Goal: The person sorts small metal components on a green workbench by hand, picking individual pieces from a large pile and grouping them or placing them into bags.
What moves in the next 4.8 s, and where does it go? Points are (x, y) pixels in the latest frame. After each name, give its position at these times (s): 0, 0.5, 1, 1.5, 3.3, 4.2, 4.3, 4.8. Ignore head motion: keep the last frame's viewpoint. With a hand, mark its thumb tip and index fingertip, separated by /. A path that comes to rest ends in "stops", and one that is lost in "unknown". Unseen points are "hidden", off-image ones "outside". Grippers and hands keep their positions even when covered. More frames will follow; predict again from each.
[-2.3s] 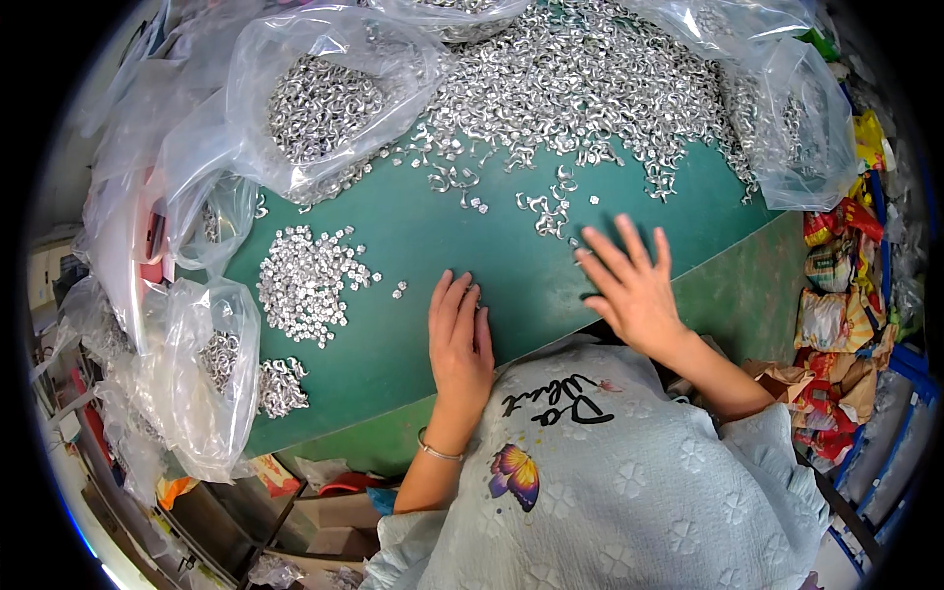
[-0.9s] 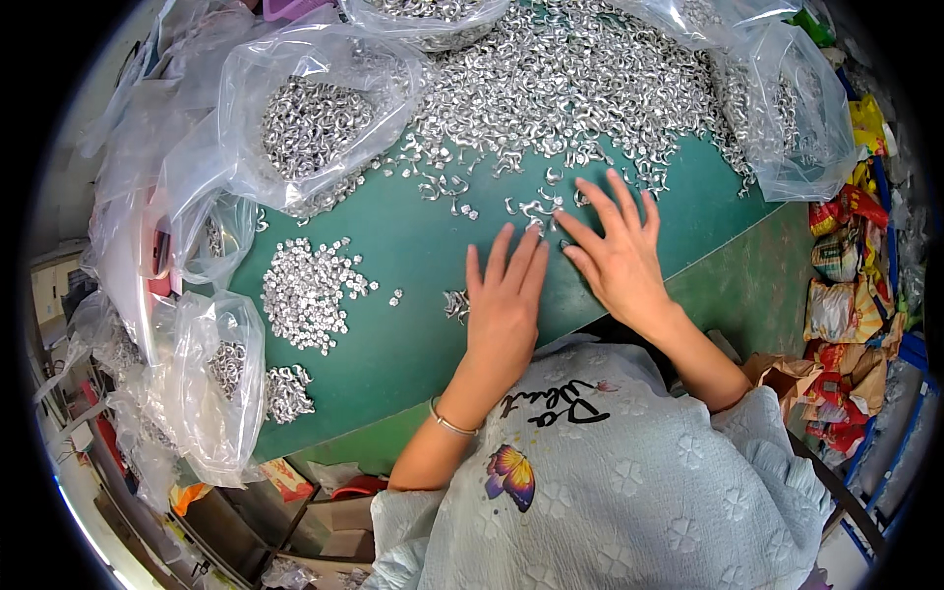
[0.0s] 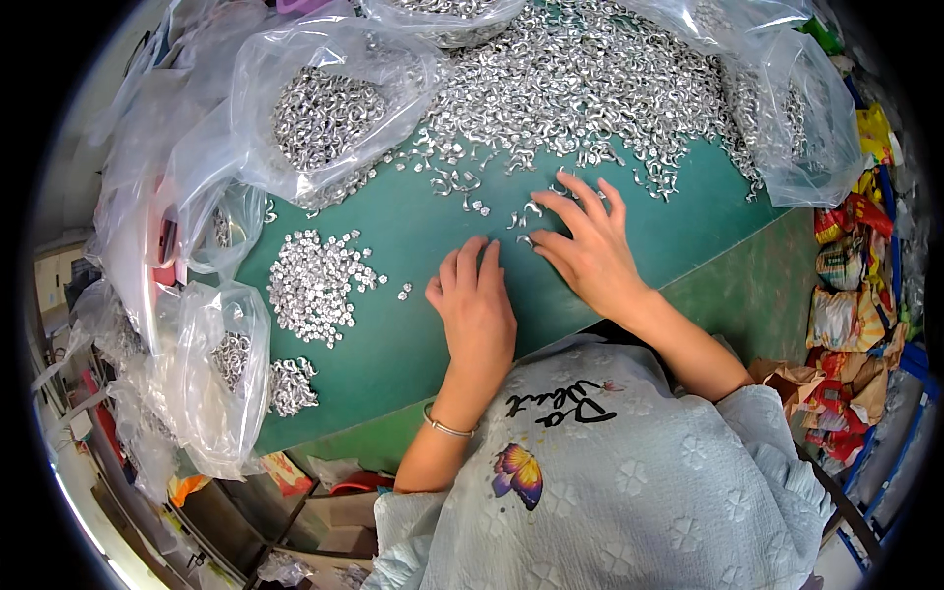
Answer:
left hand: (495, 276)/(495, 243) (516, 253)/(511, 235) (540, 275)/(539, 257) (498, 291)/(492, 269) (527, 259)/(521, 232) (544, 256)/(544, 228) (540, 256)/(540, 233) (530, 270)/(532, 248)
right hand: (544, 250)/(536, 232) (536, 227)/(529, 216) (567, 258)/(560, 233) (618, 252)/(622, 244) (565, 237)/(561, 220) (579, 258)/(576, 243) (592, 246)/(587, 230) (593, 249)/(586, 231)

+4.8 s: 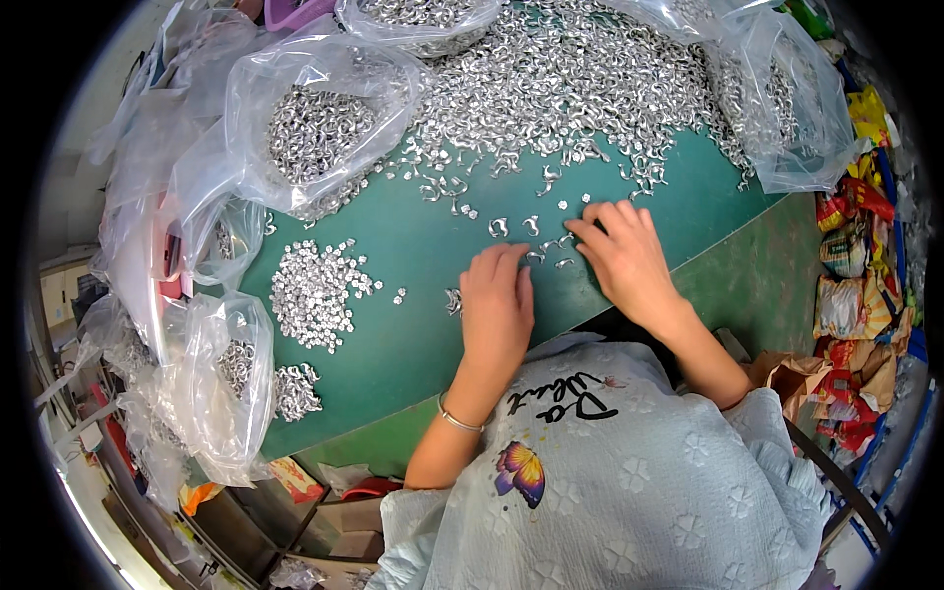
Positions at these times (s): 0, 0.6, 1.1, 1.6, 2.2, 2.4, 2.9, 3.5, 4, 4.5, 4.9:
cluster of silver metal hooks: (453, 301) hidden hidden (468, 304) hidden hidden hidden hidden hidden (463, 317) (464, 318)
left hand: (523, 270)/(523, 248) (491, 312)/(478, 280) (516, 290)/(507, 268) (494, 309)/(448, 269) (496, 292)/(491, 275) (489, 307)/(481, 290) (489, 311)/(479, 294) (487, 279)/(475, 259) (485, 300)/(478, 289) (469, 303)/(466, 289) (468, 303)/(465, 288)
right hand: (585, 247)/(576, 229) (515, 287)/(511, 265) (533, 228)/(527, 207) (506, 290)/(483, 276) (464, 205)/(437, 172) (495, 259)/(469, 235) (514, 220)/(499, 200) (576, 253)/(578, 248) (633, 210)/(641, 177) (636, 222)/(641, 192) (646, 224)/(653, 191)

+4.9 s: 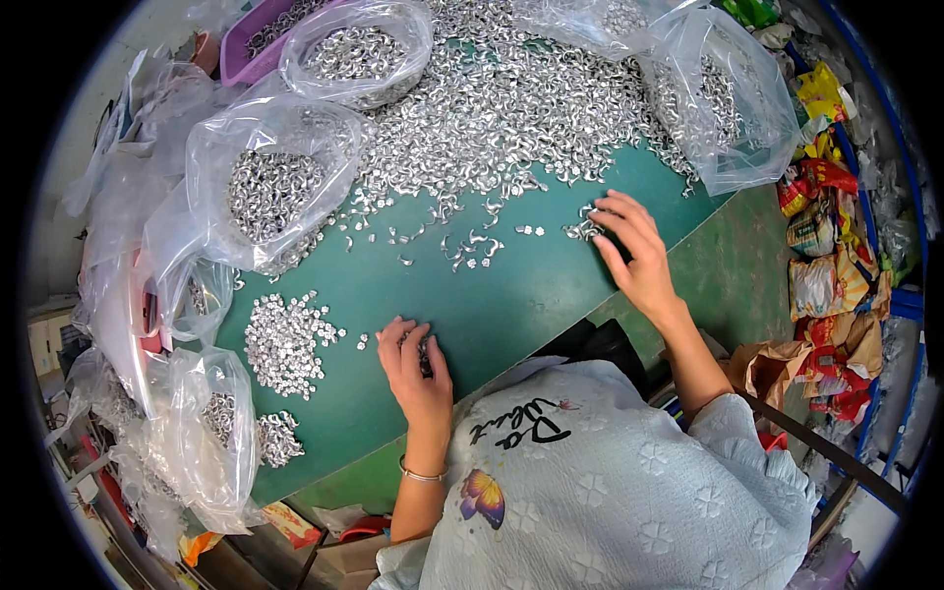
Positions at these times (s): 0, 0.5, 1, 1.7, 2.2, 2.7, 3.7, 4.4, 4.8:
small bunch of curved silver metal pieces: (584, 227) (622, 225) (624, 214) stops
cluster of silver metal hooks: (425, 357) (423, 358) (420, 359) (395, 356) stops
left hand: (429, 342)/(424, 328) (430, 340)/(425, 327) (431, 348)/(428, 334) (467, 278)/(457, 246) (454, 284)/(441, 267) (454, 280)/(443, 265) (451, 279)/(446, 273) (465, 294)/(460, 287) (463, 291)/(458, 283)
right hand: (593, 244)/(595, 212) (605, 218)/(610, 206) (520, 249)/(518, 237) (489, 243)/(482, 229) (490, 236)/(482, 224) (484, 246)/(480, 232) (532, 229)/(530, 198) (526, 253)/(523, 235) (514, 251)/(514, 234)

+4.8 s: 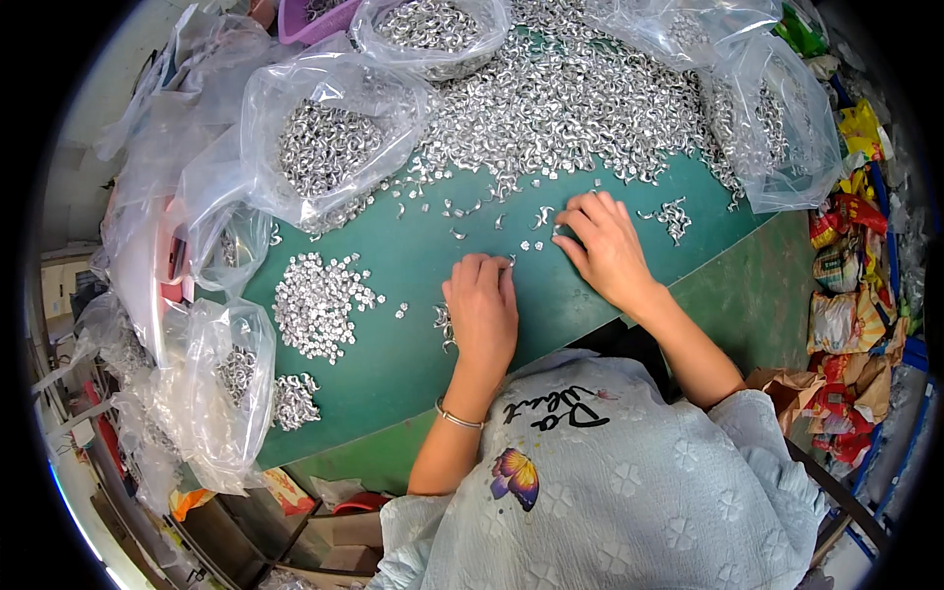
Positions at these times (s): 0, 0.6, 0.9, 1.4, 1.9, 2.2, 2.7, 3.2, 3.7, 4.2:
pinch of silver metal pieces: hidden hidden hidden hidden hidden (470, 303) (304, 381) hidden hidden hidden
left hand: (508, 273)/(505, 265) (537, 288)/(535, 273) (501, 305)/(501, 281) (507, 304)/(508, 284) (504, 314)/(502, 289) (445, 291)/(473, 267) (318, 390)/(308, 373) (480, 324)/(467, 297) (501, 308)/(494, 283) (441, 260)/(430, 247)
right hand: (564, 240)/(566, 224) (542, 231)/(542, 225) (553, 289)/(553, 278) (568, 221)/(575, 209) (558, 211)/(559, 200) (474, 306)/(467, 294) (492, 227)/(490, 216) (493, 237)/(487, 227) (506, 238)/(499, 225) (495, 205)/(489, 197)

